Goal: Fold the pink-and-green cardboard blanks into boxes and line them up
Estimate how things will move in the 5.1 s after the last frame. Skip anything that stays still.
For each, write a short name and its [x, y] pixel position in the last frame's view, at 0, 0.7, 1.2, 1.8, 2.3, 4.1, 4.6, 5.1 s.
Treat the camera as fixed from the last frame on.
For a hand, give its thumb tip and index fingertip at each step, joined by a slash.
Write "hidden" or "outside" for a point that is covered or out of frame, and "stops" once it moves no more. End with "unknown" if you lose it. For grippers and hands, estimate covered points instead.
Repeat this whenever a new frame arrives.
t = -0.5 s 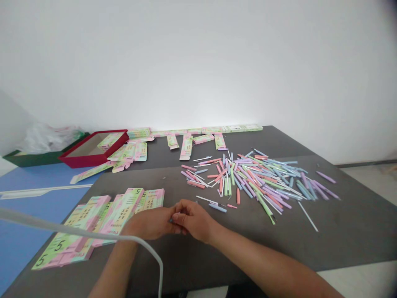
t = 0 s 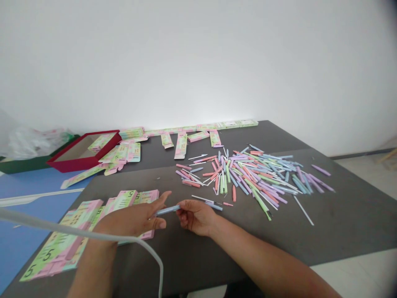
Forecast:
light blue pen barrel: [167, 210] [174, 216] [170, 217] [170, 217] [173, 214] [176, 217] [178, 218] [173, 217]
left hand: [168, 221]/[166, 194] [174, 229]/[179, 206] [167, 231]/[174, 208] [165, 232]/[175, 207] [169, 226]/[178, 204] unknown
right hand: [179, 205]/[180, 208] [176, 209]/[181, 210] [187, 193]/[179, 205] [185, 207]/[183, 204] [177, 207]/[181, 214] [176, 222]/[173, 218] [177, 223]/[175, 218] [189, 208]/[184, 199]

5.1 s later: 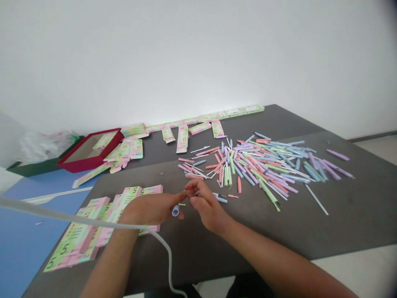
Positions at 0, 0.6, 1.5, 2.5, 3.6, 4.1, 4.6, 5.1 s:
light blue pen barrel: [176, 211] [172, 210] [177, 211] [182, 217] [183, 218] stops
small blue pen plunger: hidden [199, 185] hidden [209, 209] stops
left hand: [179, 216]/[189, 200] [174, 216]/[187, 191] [175, 219]/[191, 193] [179, 226]/[193, 203] [179, 226]/[191, 205] [180, 227]/[190, 207] stops
right hand: [190, 203]/[185, 194] [194, 192]/[188, 184] [206, 210]/[206, 211] [228, 215]/[221, 210] [218, 209]/[219, 210] stops

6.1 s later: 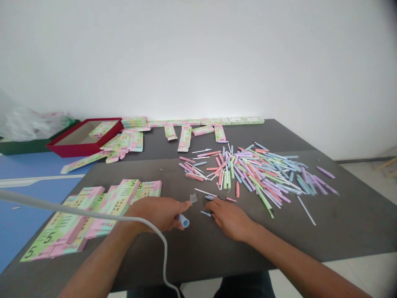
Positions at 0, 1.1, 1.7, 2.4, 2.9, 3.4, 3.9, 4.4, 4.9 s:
small blue pen plunger: [207, 214] [204, 214] [203, 213] [202, 207] [204, 204] [207, 201] [215, 191] stops
left hand: [176, 226]/[187, 209] [176, 227]/[188, 215] [176, 227]/[186, 218] [174, 225]/[188, 217] [171, 225]/[188, 213] [174, 225]/[188, 219] [170, 227]/[188, 213] [170, 227]/[187, 214] [170, 229]/[189, 216]
right hand: [215, 216]/[206, 211] [210, 219]/[198, 212] [207, 221]/[201, 212] [206, 216]/[199, 203] [208, 212]/[203, 198] [209, 210]/[204, 194] [214, 199]/[213, 187] [217, 196]/[215, 186] [217, 196]/[214, 185]

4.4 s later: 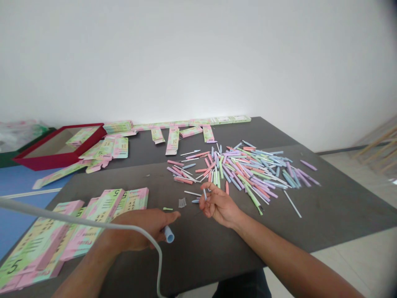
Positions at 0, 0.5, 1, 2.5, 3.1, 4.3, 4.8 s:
light blue pen barrel: [168, 234] [168, 235] hidden [168, 238] [168, 239] [167, 244] [167, 245]
small blue pen plunger: [205, 194] [204, 193] [204, 193] [209, 194] [208, 193] [214, 187] [214, 183]
right hand: [206, 199]/[203, 189] [205, 199]/[203, 188] [205, 198]/[199, 190] [209, 187]/[207, 191] [209, 191]/[206, 186] [214, 189]/[209, 190] [213, 185]/[209, 187]

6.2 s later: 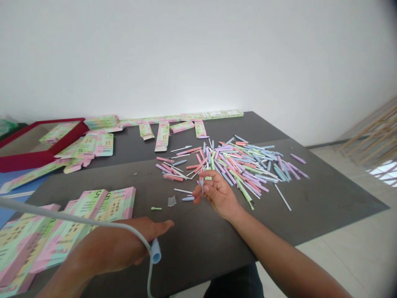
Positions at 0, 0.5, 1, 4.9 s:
small blue pen plunger: [202, 185] [203, 185] [204, 185] [216, 181]
right hand: [206, 186]/[200, 177] [207, 185]/[201, 180] [207, 184]/[203, 179] [216, 178]/[214, 178]

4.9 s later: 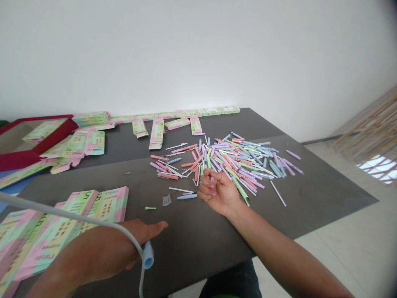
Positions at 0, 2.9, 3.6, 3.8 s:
small blue pen plunger: [211, 179] [172, 210] [161, 225] [160, 230]
right hand: [211, 176]/[210, 176] [176, 217]/[169, 192] [163, 229]/[164, 201] [164, 234]/[162, 207]

